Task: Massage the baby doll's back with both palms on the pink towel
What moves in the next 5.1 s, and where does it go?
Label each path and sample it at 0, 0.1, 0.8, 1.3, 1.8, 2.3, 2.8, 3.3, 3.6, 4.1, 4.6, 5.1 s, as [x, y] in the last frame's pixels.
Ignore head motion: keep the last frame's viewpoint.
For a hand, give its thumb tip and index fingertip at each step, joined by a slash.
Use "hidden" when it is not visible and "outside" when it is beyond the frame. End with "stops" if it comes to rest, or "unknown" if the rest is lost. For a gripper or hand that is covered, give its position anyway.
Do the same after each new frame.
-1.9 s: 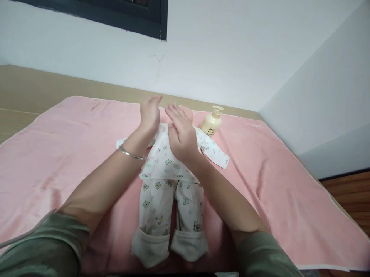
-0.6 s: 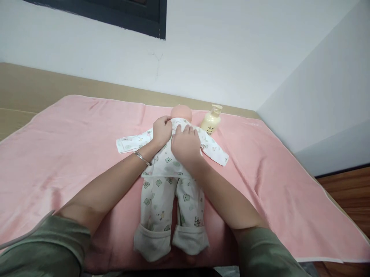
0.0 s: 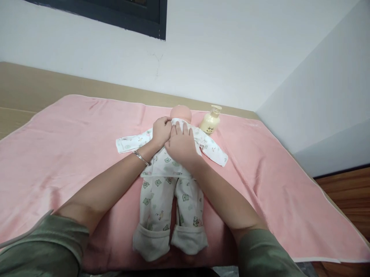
left hand: [168, 122]/[174, 120] [168, 122]/[173, 120] [174, 124]/[177, 126] [177, 129]/[179, 126] [177, 131]/[175, 126] [178, 133]/[178, 128] [177, 132]/[176, 130] [178, 133]/[175, 126] [177, 134]/[174, 126] [175, 132]/[174, 124] [174, 135]/[176, 137] [175, 132]/[178, 129]
right hand: [170, 136]/[175, 123] [170, 136]/[173, 122] [178, 131]/[176, 122] [177, 125]/[180, 123] [184, 126]/[186, 126] [183, 127]/[186, 126] [183, 130]/[185, 123] [184, 132]/[183, 127] [183, 132]/[184, 125] [181, 140]/[179, 131] [182, 132]/[185, 127] [180, 131]/[185, 123]

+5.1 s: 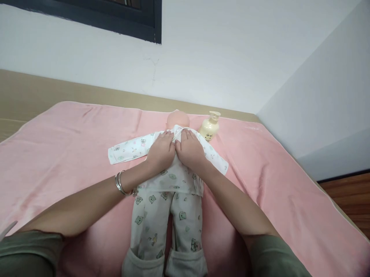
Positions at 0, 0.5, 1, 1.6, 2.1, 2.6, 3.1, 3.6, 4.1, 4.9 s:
left hand: [171, 140]/[174, 136] [170, 139]/[174, 135] [169, 135]/[169, 141] [173, 133]/[170, 136] [170, 130]/[169, 137] [170, 133]/[170, 140] [170, 135]/[169, 141] [170, 135]/[171, 137] [169, 135]/[172, 133] [169, 133]/[170, 136]
right hand: [177, 139]/[181, 130] [175, 139]/[178, 132] [180, 140]/[179, 145] [179, 134]/[182, 141] [177, 140]/[180, 143] [180, 145]/[178, 147] [176, 140]/[179, 140] [177, 140]/[178, 138] [177, 135]/[180, 131] [176, 143]/[176, 142]

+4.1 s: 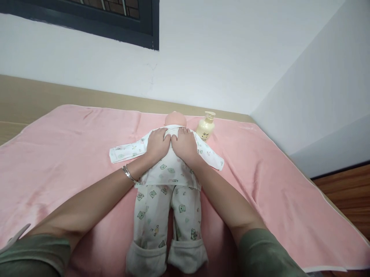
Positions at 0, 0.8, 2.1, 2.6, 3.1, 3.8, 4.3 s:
yellow pump lotion bottle: [205, 127] [205, 127] [205, 127] [205, 127] [205, 127] [205, 127] [215, 124]
right hand: [176, 134]/[179, 131] [175, 142]/[175, 141] [176, 134]/[181, 129] [175, 134]/[167, 128] [178, 130]/[173, 119] [200, 121]/[222, 105] [214, 115]/[230, 100]

